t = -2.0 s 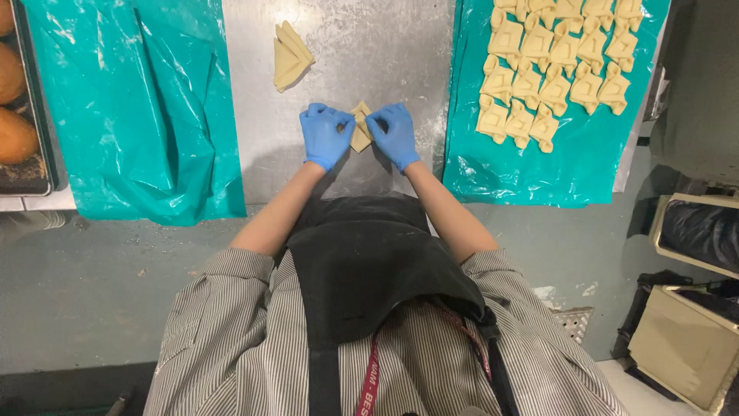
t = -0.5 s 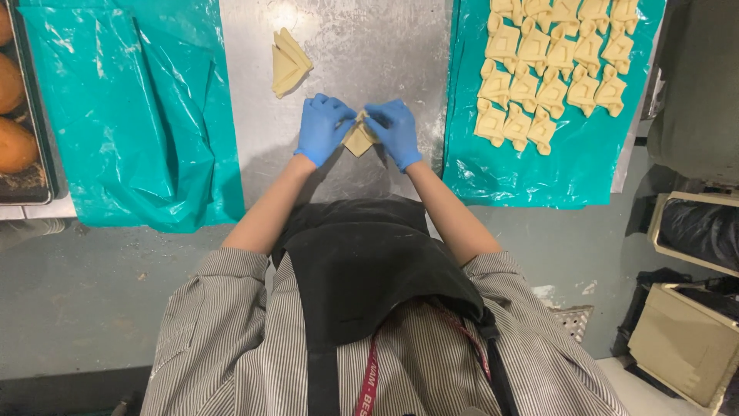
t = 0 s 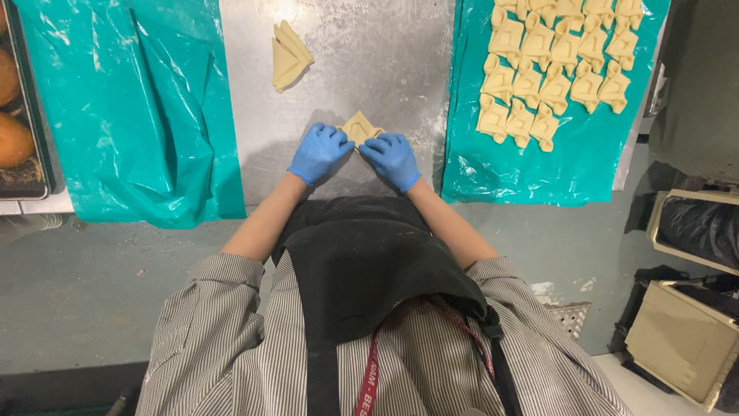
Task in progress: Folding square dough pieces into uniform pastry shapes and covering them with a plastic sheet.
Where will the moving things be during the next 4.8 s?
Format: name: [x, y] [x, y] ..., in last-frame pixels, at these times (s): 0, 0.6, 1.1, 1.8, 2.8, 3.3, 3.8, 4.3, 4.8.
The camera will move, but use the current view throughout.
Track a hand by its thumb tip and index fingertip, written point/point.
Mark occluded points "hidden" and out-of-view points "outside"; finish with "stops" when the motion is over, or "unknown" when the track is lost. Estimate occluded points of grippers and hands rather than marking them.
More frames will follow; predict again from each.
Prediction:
left hand: [348, 150]/[351, 143] [350, 163]/[360, 151] [353, 137]/[356, 128] [347, 162]/[350, 155] [346, 162]/[350, 153] [359, 151]/[353, 110] [360, 154]/[354, 104] [360, 116]/[360, 111] [356, 129]/[358, 121]
right hand: [367, 156]/[360, 147] [366, 129]/[370, 121] [368, 142]/[367, 133] [375, 130]/[376, 124] [362, 145]/[367, 135] [360, 144]/[366, 113] [356, 149]/[375, 104] [382, 148]/[405, 109] [387, 148]/[394, 116]

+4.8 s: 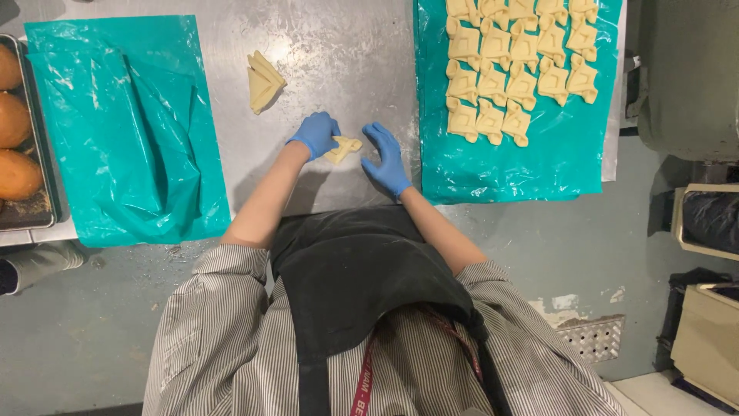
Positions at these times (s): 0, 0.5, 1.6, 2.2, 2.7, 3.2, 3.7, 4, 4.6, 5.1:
pastry dough piece: [342, 148] [389, 132] [546, 134] [546, 128] [555, 110] [547, 109] stops
pastry dough piece: [261, 86] [261, 86] [261, 86] [261, 86] [261, 86] [261, 86] [270, 72] stops
left hand: [335, 144]/[336, 136] [373, 129]/[379, 121] [404, 141]/[399, 132] [371, 140]/[372, 136] [325, 137]/[331, 141] [297, 83]/[282, 58] [283, 84]/[266, 61] [283, 85]/[270, 65] [264, 75]/[258, 69] [279, 83]/[280, 68]
right hand: [363, 159]/[366, 128] [396, 143]/[384, 139] [550, 122]/[541, 118] [556, 112]/[553, 110] [567, 97]/[578, 99] [360, 134]/[361, 113] [356, 134]/[357, 117] stops

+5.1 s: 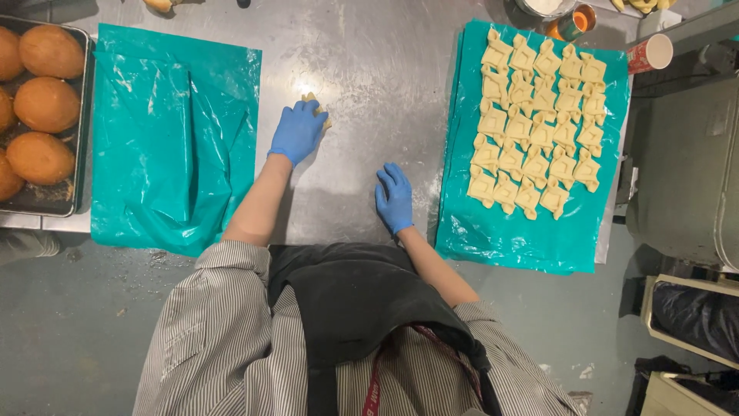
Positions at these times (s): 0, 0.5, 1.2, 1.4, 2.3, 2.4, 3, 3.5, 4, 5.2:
pastry dough piece: [312, 114] [311, 113] [294, 128] [338, 142] [373, 188] stops
left hand: [319, 129]/[323, 117] [323, 132]/[317, 116] [280, 123]/[285, 121] [328, 146]/[332, 141] [360, 183]/[353, 174] [365, 185]/[355, 173] [372, 184]/[367, 173] [374, 182]/[373, 176] [363, 205]/[371, 198] [370, 216]/[367, 209]
right hand: [378, 186]/[380, 172] [349, 156]/[347, 128] [330, 148]/[328, 126] [345, 159]/[348, 146] [385, 190]/[387, 183] [382, 193]/[387, 185] [382, 187]/[387, 181] [382, 187]/[386, 181] [384, 207]/[381, 198] [376, 218]/[377, 207]

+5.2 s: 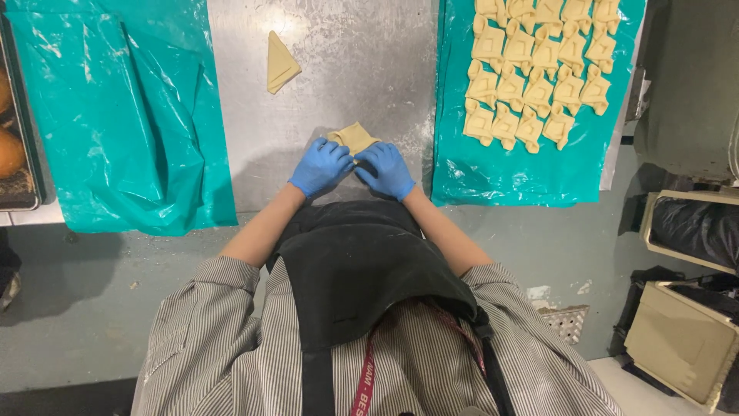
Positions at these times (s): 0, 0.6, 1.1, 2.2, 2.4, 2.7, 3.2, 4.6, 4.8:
pastry dough piece: [354, 139] [356, 137] [357, 141] [360, 142] [361, 143] [361, 145] [358, 145] [359, 149] [364, 157]
left hand: [352, 167]/[348, 160] [351, 161]/[347, 155] [356, 160]/[352, 155] [358, 157]/[352, 141] [357, 156]/[353, 137] [356, 157]/[359, 132] [357, 159]/[356, 127] [345, 138]/[350, 135] [354, 154]/[353, 144]
right hand: [358, 169]/[358, 157] [354, 167]/[357, 154] [362, 130]/[363, 123] [364, 140]/[366, 134] [362, 135]/[364, 128] [364, 131]/[363, 125] [366, 144]/[363, 130] [382, 158]/[389, 139] [397, 153]/[395, 141]

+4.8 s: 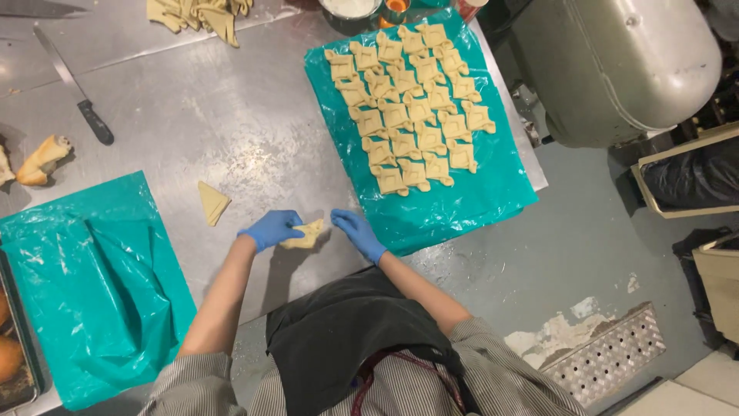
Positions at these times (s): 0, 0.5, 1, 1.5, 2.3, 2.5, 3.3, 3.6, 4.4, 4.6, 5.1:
pastry dough piece: [304, 235] [421, 187] [489, 151] [484, 157] [486, 156] [488, 157] [486, 140] stops
pastry dough piece: [212, 202] [212, 202] [212, 202] [212, 202] [212, 202] [212, 202] [222, 175] [218, 171] [261, 200] [275, 203] [292, 211]
left hand: [301, 235]/[300, 227] [412, 198]/[412, 186] [342, 206]/[333, 198] [345, 206]/[335, 200] [346, 203]/[336, 198] [346, 205]/[336, 199] [242, 186]/[232, 170] [233, 178]/[228, 172] [264, 209]/[246, 194] [275, 212]/[268, 200] [272, 212]/[273, 208]
right hand: [336, 221]/[334, 212] [426, 195]/[415, 182] [486, 148]/[485, 141] [479, 155]/[484, 148] [482, 152]/[494, 145] [488, 151]/[506, 144] [319, 223]/[312, 209] [315, 225]/[307, 210] [270, 206]/[272, 198] [285, 204]/[284, 202] [308, 198]/[306, 196]

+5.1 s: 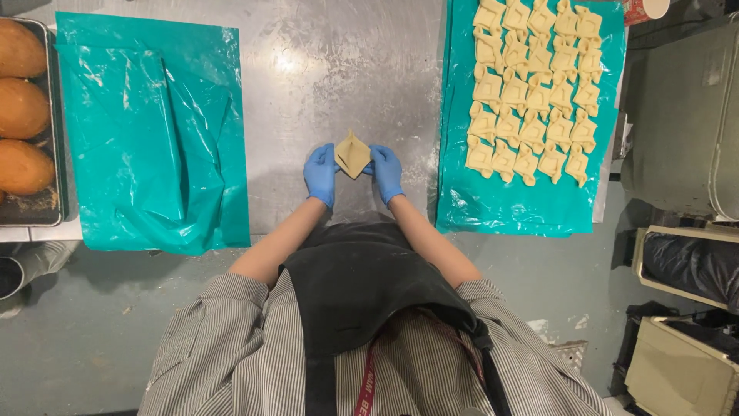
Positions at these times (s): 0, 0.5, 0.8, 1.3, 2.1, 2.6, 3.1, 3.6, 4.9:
pastry dough piece: [352, 156] [356, 165] stops
left hand: [332, 149]/[333, 144] [348, 161]/[344, 147] [350, 154]/[348, 148] [345, 178]/[352, 170] [352, 189]/[356, 180] [353, 192]/[353, 181] [354, 200]/[349, 190] [350, 187]/[355, 174] [353, 186]/[354, 175]
right hand: [373, 150]/[370, 145] [362, 166]/[367, 153] [364, 152]/[368, 147] [364, 179]/[359, 171] [362, 187]/[360, 179] [358, 193]/[358, 185] [360, 177]/[362, 173] [355, 191]/[355, 184] [358, 184]/[359, 175]

